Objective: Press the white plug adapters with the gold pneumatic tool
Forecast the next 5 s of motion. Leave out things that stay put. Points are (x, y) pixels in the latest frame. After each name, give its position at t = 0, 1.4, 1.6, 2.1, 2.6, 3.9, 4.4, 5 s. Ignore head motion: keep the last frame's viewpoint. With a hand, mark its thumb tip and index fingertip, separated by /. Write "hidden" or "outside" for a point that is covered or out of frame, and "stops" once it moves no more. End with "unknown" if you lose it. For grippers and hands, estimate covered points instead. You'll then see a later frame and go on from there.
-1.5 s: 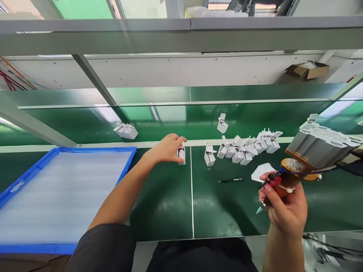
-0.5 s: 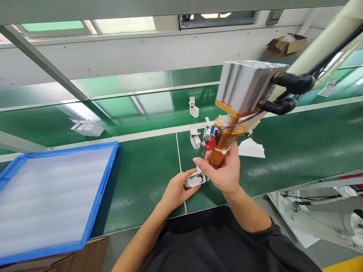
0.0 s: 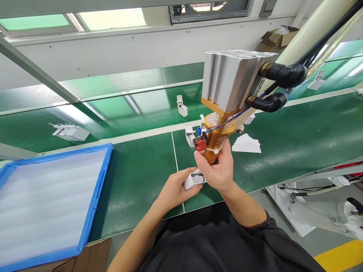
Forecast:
gold pneumatic tool: (220, 127) (224, 125) (232, 124) (236, 125) (236, 125) (241, 132) (244, 134) (245, 135)
white plug adapter: (194, 180) (203, 179) (191, 180) (173, 182) (170, 179) (117, 162) stops
white plug adapter: (182, 108) (182, 108) (182, 108) (182, 108) (182, 108) (182, 108) (107, 112) (188, 177)
left hand: (198, 185)/(201, 173) (210, 183)/(204, 174) (197, 183)/(193, 177) (180, 185)/(178, 176) (176, 180)/(177, 166) (121, 134)/(102, 125) (134, 124)/(122, 107) (189, 193)/(197, 174)
right hand: (194, 156)/(204, 143) (194, 163)/(202, 143) (202, 155)/(210, 144) (202, 155)/(216, 143) (205, 154)/(218, 142) (212, 155)/(224, 148) (216, 154)/(225, 147) (219, 158)/(229, 146)

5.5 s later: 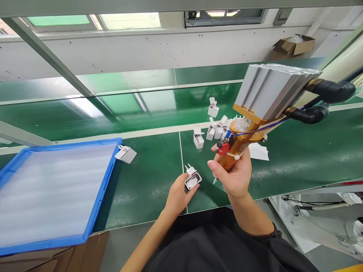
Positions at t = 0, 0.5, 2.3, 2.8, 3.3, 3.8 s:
gold pneumatic tool: (241, 134) (238, 134) (246, 132) (232, 125) (233, 126) (253, 130)
white plug adapter: (192, 180) (199, 182) (204, 183) (204, 179) (204, 175) (193, 180)
left hand: (196, 184)/(193, 176) (204, 187)/(204, 176) (209, 185)/(203, 180) unknown
right hand: (208, 161)/(223, 150) (199, 160)/(216, 148) (216, 158)/(224, 146) (214, 148)/(225, 130) (217, 150)/(227, 132) (224, 153)/(235, 144)

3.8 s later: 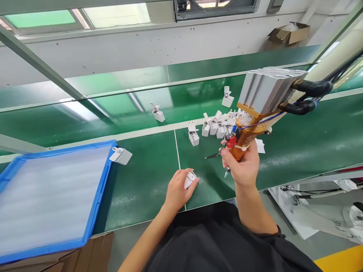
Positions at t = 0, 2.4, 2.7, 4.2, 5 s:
gold pneumatic tool: (248, 127) (237, 124) (237, 126) (231, 133) (233, 130)
white plug adapter: (191, 180) hidden (133, 159) stops
white plug adapter: (159, 115) hidden (191, 174) (200, 183) (208, 181)
right hand: (220, 151)/(230, 141) (221, 149)/(227, 128) (220, 152)/(226, 138) (193, 165)/(211, 149) (202, 166)/(211, 148)

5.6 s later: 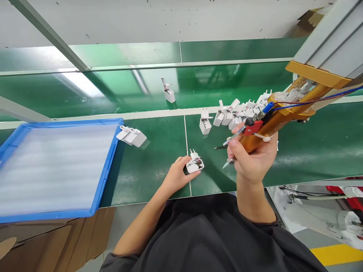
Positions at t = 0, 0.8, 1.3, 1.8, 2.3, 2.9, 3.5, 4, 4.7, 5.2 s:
gold pneumatic tool: (288, 110) (283, 113) (281, 116) (277, 120) (275, 129) (276, 129) (279, 130) (278, 127) (284, 125) (285, 124)
white plug adapter: (126, 134) (126, 134) (126, 134) (126, 134) (126, 134) (126, 134) (126, 134) (123, 137) (85, 145) (96, 82)
white plug adapter: (138, 138) (138, 138) (138, 138) (138, 138) (138, 138) (138, 138) (138, 138) (134, 140) (136, 140) (128, 98)
white plug adapter: (195, 165) (194, 165) (197, 165) (187, 163) (141, 142) (141, 142) (141, 142) (143, 142) (149, 134) (138, 100)
white plug adapter: (170, 94) (170, 94) (170, 94) (170, 94) (170, 94) (126, 82) (208, 122) (207, 127) stops
left hand: (198, 172)/(195, 165) (198, 167)/(198, 158) (201, 169)/(196, 155) (190, 165)/(184, 156) (143, 128)/(122, 114) (142, 92)/(127, 70) (208, 134)/(201, 102) (142, 141)/(113, 120) (104, 132)/(135, 119) (135, 97)/(108, 87)
right hand: (229, 139)/(249, 127) (233, 140)/(252, 127) (234, 141)/(251, 133) (235, 144)/(252, 135) (237, 144)/(251, 139) (248, 142)/(257, 136) (254, 146)/(261, 141) (250, 144)/(260, 138) (251, 142)/(258, 139) (259, 141)/(264, 136)

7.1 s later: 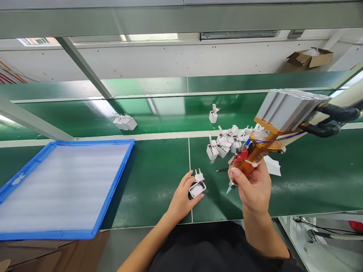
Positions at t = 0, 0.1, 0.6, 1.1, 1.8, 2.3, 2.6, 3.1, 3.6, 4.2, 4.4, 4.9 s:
gold pneumatic tool: (262, 145) (257, 145) (248, 146) (245, 147) (245, 144) (254, 141) (264, 140) (264, 140) (263, 143) (262, 143) (263, 146) (268, 153)
white plug adapter: (197, 188) (195, 187) (203, 195) (207, 194) (211, 194) (205, 187) (193, 188) (180, 179) (182, 180) (178, 177) (140, 154) (137, 153)
left hand: (201, 195)/(199, 180) (200, 192)/(197, 183) (206, 198)/(207, 186) (207, 199)/(208, 187) (218, 196)/(214, 184) (211, 191)/(204, 185) (198, 188)/(192, 185) (187, 182)/(186, 173) (182, 181)/(187, 168) (178, 178)/(175, 169) (147, 156)/(139, 150) (152, 122)/(136, 110)
right hand: (232, 169)/(240, 160) (223, 171)/(234, 159) (204, 171)/(224, 163) (211, 170)/(222, 162) (205, 167)/(218, 158) (219, 168)/(228, 157) (223, 161)/(238, 155) (225, 161)/(241, 153) (228, 162)/(241, 155) (230, 162)/(243, 157) (233, 162)/(244, 159) (239, 166)/(250, 162)

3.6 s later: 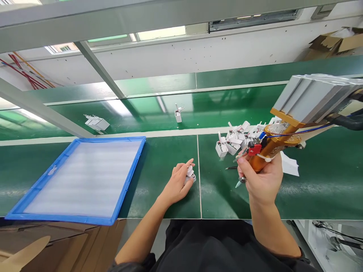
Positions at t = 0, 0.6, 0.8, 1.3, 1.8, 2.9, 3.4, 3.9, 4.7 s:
gold pneumatic tool: (278, 138) (276, 138) (278, 142) (283, 149) (289, 146) (264, 142) (258, 143) (258, 144) (265, 141)
white plug adapter: (190, 175) (187, 172) (150, 149) (148, 148) stops
white plug adapter: (178, 116) (178, 116) (178, 116) (178, 116) (177, 116) (215, 187) (216, 187) (216, 188) hidden
left hand: (190, 176)/(195, 164) (186, 173)/(183, 164) (156, 151)/(150, 145) (161, 119)/(146, 107) (181, 125)/(177, 108) (217, 193)/(216, 182) stops
right hand: (237, 157)/(252, 151) (240, 158)/(255, 153) (243, 158)/(256, 155) (250, 162)/(262, 159) (254, 162)/(265, 159) (220, 168)/(239, 157) (221, 165)/(233, 155) (215, 168)/(235, 158) (221, 170)/(236, 156)

